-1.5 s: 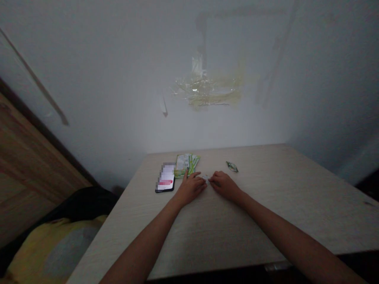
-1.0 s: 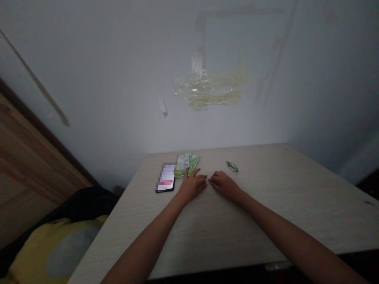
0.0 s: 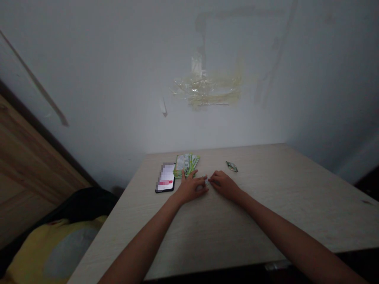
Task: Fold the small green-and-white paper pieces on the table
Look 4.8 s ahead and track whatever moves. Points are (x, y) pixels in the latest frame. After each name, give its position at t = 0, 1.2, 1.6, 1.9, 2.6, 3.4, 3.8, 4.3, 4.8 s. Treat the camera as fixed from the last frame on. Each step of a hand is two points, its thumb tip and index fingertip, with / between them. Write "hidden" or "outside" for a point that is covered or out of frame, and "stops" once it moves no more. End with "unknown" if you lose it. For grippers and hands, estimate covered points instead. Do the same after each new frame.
left hand: (208, 191)/(206, 189) (206, 188)/(209, 182) (203, 183)/(205, 179) (202, 182)/(204, 179) (203, 186)/(206, 184) (205, 188)/(209, 184) (206, 190)/(210, 187) (206, 190)/(209, 188) (206, 185)/(205, 183)
right hand: (212, 183)/(210, 183) (212, 183)/(209, 181) (212, 183)/(210, 183) (212, 183)/(210, 182) (214, 182)/(210, 177) (216, 179)/(213, 179) (215, 181)/(213, 176) (216, 181)/(216, 179) (214, 180)/(216, 178)

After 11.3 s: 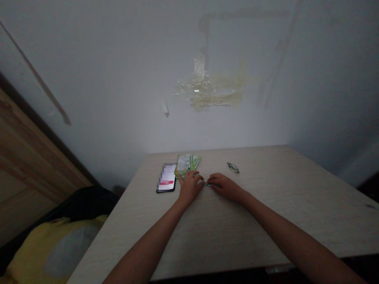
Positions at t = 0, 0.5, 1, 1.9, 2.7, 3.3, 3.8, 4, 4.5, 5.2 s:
left hand: (203, 182)/(203, 181) (203, 185)/(207, 180) (205, 186)/(208, 182) (206, 188)/(209, 184) (206, 187)/(208, 183) (206, 187)/(209, 184) (207, 189)/(210, 186) (206, 189)/(209, 185) (207, 190)/(210, 187) (209, 192)/(211, 188)

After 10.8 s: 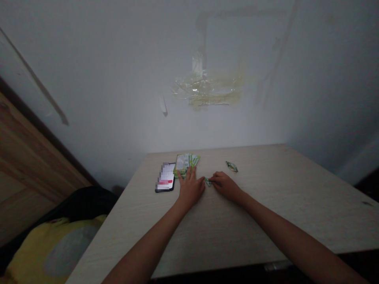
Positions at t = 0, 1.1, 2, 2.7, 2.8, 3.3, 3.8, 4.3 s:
left hand: (205, 183)/(205, 178) (205, 183)/(205, 177) (204, 184)/(204, 178) (205, 185)/(206, 181) (204, 184)/(206, 181) (206, 186)/(208, 183) (208, 190)/(211, 185) (209, 190)/(212, 187)

